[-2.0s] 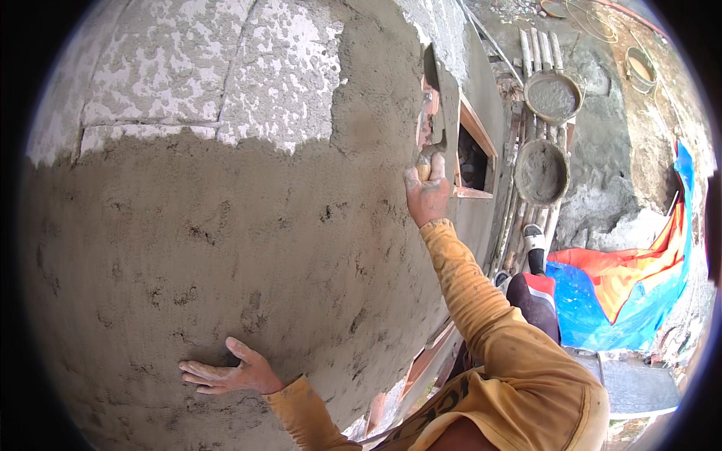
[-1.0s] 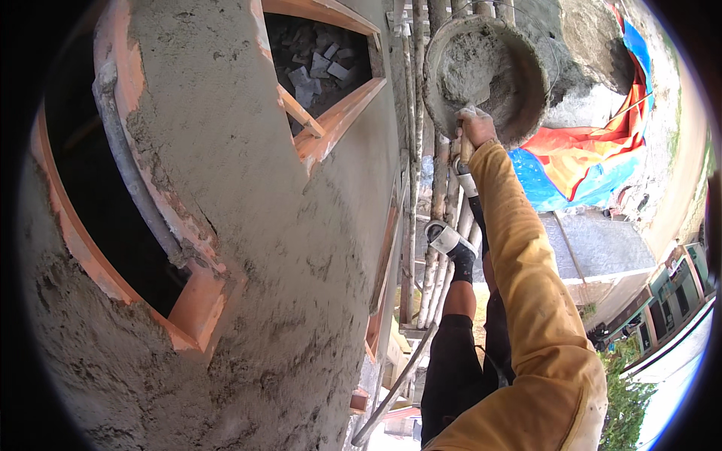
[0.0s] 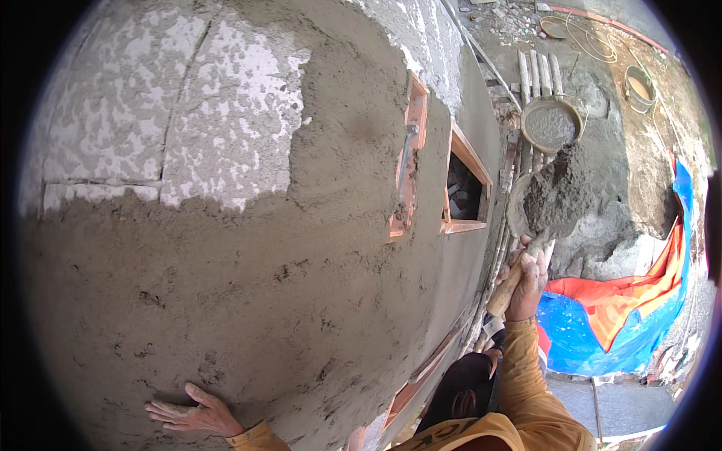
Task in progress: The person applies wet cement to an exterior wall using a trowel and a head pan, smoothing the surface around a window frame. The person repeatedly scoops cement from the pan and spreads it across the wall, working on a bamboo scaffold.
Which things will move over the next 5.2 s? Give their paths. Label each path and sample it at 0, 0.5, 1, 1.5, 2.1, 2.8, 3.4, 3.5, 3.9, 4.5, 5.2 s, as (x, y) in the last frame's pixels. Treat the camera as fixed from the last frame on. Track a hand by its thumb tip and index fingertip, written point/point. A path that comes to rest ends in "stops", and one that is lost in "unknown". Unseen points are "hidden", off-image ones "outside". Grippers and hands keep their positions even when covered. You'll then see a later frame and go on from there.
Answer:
pointed steel trowel with wooden handle: (546, 221) (291, 263) (561, 245) (474, 182) (371, 179) (485, 156) (445, 217) (445, 211) (408, 230) (430, 107) (475, 99)
left hand: (183, 386)/(149, 403) (197, 383)/(159, 397) (258, 384)/(222, 371) (329, 350)/(307, 333) (174, 375)/(141, 377) (171, 368)/(137, 371) (171, 368)/(140, 370) (170, 368)/(139, 371) (171, 365)/(139, 370) stops
right hand: (529, 254)/(524, 237) (308, 316)/(320, 284) (547, 292)/(556, 285) (470, 225)/(475, 226) (362, 237)/(374, 227) (426, 195)/(439, 188) (428, 253)/(434, 255) (430, 247)/(434, 250) (397, 247)/(396, 251) (412, 124)/(407, 128) (438, 139)/(456, 133)

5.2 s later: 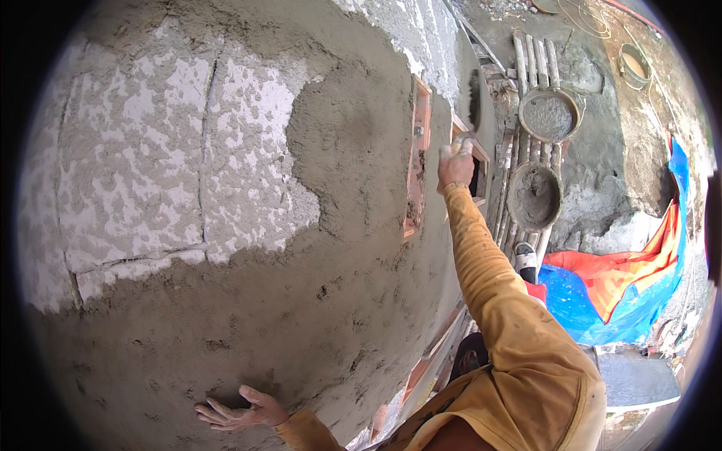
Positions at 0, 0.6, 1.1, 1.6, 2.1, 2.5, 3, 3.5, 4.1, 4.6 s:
pointed steel trowel with wooden handle: (472, 117) (415, 140) (382, 115) (430, 143) (403, 192) (419, 182) (392, 222) (382, 299) (397, 286) (554, 231)
left hand: (238, 392)/(207, 403) (242, 391)/(211, 403) (243, 391)/(212, 402) (241, 393)/(210, 402) (241, 394)/(210, 403) (240, 392)/(209, 403) (243, 390)/(209, 399) (245, 390)/(212, 394) (242, 398)/(212, 398) (450, 284)/(445, 277)
right hand: (438, 159)/(454, 150) (400, 163)/(405, 162) (371, 164)/(374, 161) (421, 181)/(423, 177) (401, 233)/(400, 226) (409, 218)/(411, 216) (383, 273)/(386, 265) (383, 337)/(378, 323) (412, 333)/(418, 314) (553, 259)/(558, 250)

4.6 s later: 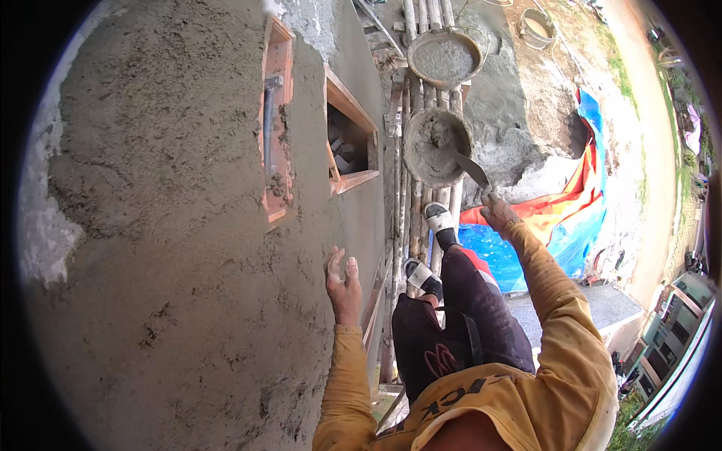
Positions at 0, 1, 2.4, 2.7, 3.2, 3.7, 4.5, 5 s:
pointed steel trowel with wooden handle: (476, 175) (427, 133) (463, 160) (498, 191) (433, 247) (402, 303) hidden (417, 271)
round bucket of thick cement mortar: (437, 147) (437, 147) (438, 161) (434, 169) (384, 288) (357, 361) (367, 364) (352, 391)
left hand: (351, 264)/(342, 255) (404, 158)/(406, 162) (422, 166)/(417, 167) (433, 180)/(427, 184) (383, 291)/(379, 290) (348, 352)/(347, 346) (355, 369)/(355, 365) (346, 365)/(345, 362)
right hand: (481, 207)/(485, 197) (444, 139)/(446, 139) (484, 178)/(488, 173) (504, 221)/(512, 218) (451, 268)/(453, 264) (436, 325)/(438, 314) (156, 8)/outside (466, 287)/(467, 272)

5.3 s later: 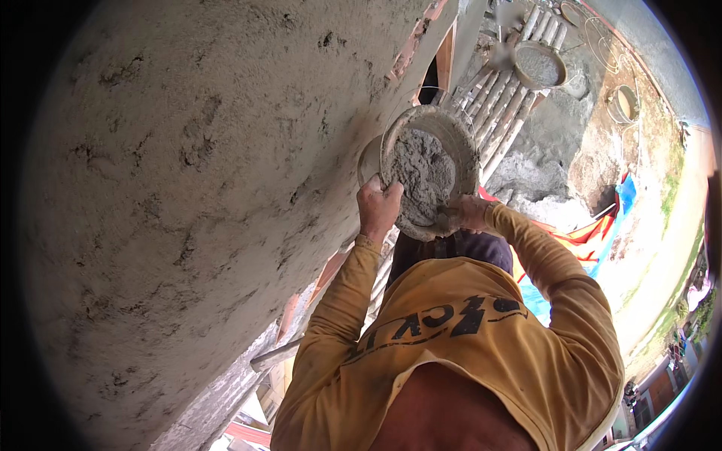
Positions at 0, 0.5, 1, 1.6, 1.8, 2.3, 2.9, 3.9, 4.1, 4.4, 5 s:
pointed steel trowel with wooden handle: (434, 203) (479, 154) outside (451, 174) (430, 217) (446, 185) hidden (530, 62) (529, 77) (502, 103) (487, 90)
round bucket of thick cement mortar: (424, 173) (416, 168) (402, 199) (422, 198) (424, 195) (422, 176) (396, 194) (396, 199) (397, 191) (400, 188) (407, 184)
left hand: (395, 186)/(392, 186) (385, 190)/(384, 185) (371, 220)/(369, 212) (390, 211)/(388, 207) (397, 205)/(395, 200) (386, 191)/(385, 188) (369, 216)/(367, 210) (372, 227)/(367, 223) (369, 224)/(364, 221) (379, 221)/(375, 217) (389, 215)/(387, 218)
right hand: (450, 224)/(446, 218) (488, 194)/(480, 192) outside (475, 196)/(476, 197) (439, 237)/(437, 230) (465, 222)/(467, 223) unknown

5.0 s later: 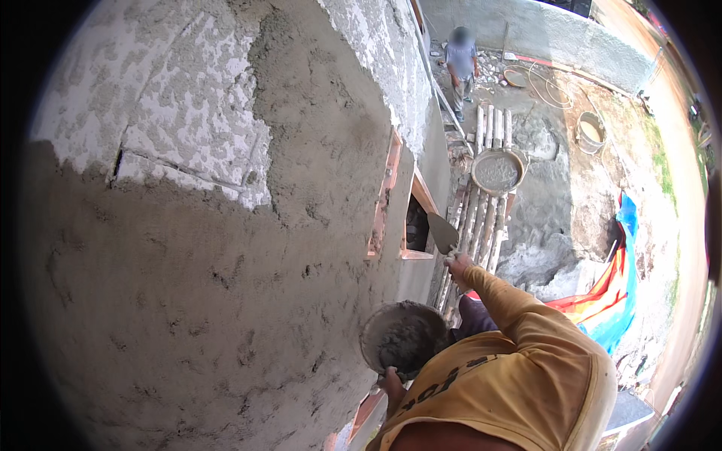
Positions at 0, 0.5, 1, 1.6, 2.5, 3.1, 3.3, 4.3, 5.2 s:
pointed steel trowel with wooden handle: (446, 240) (474, 222) (474, 175) (403, 175) (348, 143) (483, 110) (427, 109) (405, 141) (303, 44)
left hand: (392, 367)/(393, 368) (392, 367)/(390, 369) (395, 370)/(392, 373) (391, 365)/(390, 366) (391, 366)/(386, 369) (389, 370)/(388, 373) (391, 365)/(389, 367) (399, 354)/(395, 356) (398, 353)/(393, 359)
right hand: (446, 264)/(448, 262) (476, 260)/(475, 249) (471, 182)/(471, 190) (397, 199)/(397, 200) (329, 176)/(330, 176) (432, 148)/(443, 137) (400, 158)/(412, 146) (399, 169)/(398, 171) (283, 65)/(279, 69)

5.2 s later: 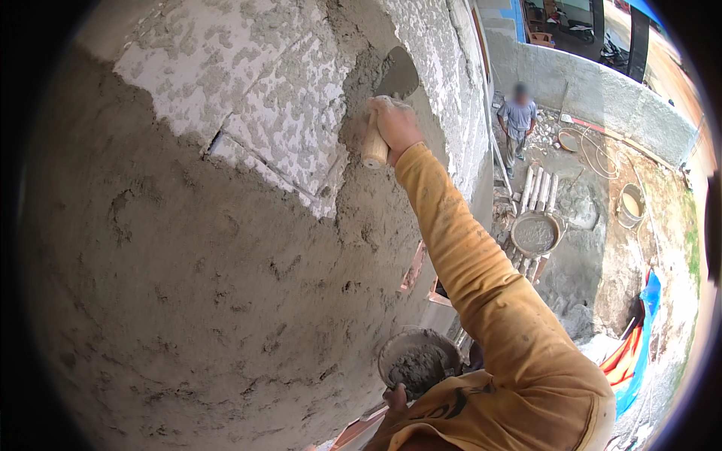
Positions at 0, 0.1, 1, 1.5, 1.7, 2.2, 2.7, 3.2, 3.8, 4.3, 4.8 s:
pointed steel trowel with wooden handle: (393, 88) (392, 94) (436, 264) (439, 375) (462, 354) (433, 373) (526, 294) (383, 334) (417, 387) (424, 375) (547, 172)
round bucket of thick cement mortar: (419, 364) (420, 364) (429, 367) (417, 365) (426, 363) (422, 359) (408, 373) (401, 383) (406, 379) (403, 366) (406, 379)
left hand: (404, 383)/(397, 387) (406, 383)/(396, 387) (405, 381)/(403, 381) (398, 367)/(394, 368) (405, 368)/(400, 368) (396, 367)/(395, 370) (385, 388)/(384, 384) (378, 394)/(377, 390) (387, 377)/(383, 377) (384, 375)/(385, 373) (381, 388)/(380, 386)
right hand: (373, 102)/(368, 104) (375, 113)/(367, 113) (453, 320)/(459, 307) (457, 385)/(459, 380) (466, 375)/(472, 372) (445, 393)/(447, 393) (481, 306)/(490, 293) (392, 376)/(401, 370) (427, 408)/(428, 403) (431, 398)/(427, 395) (465, 181)/(485, 179)

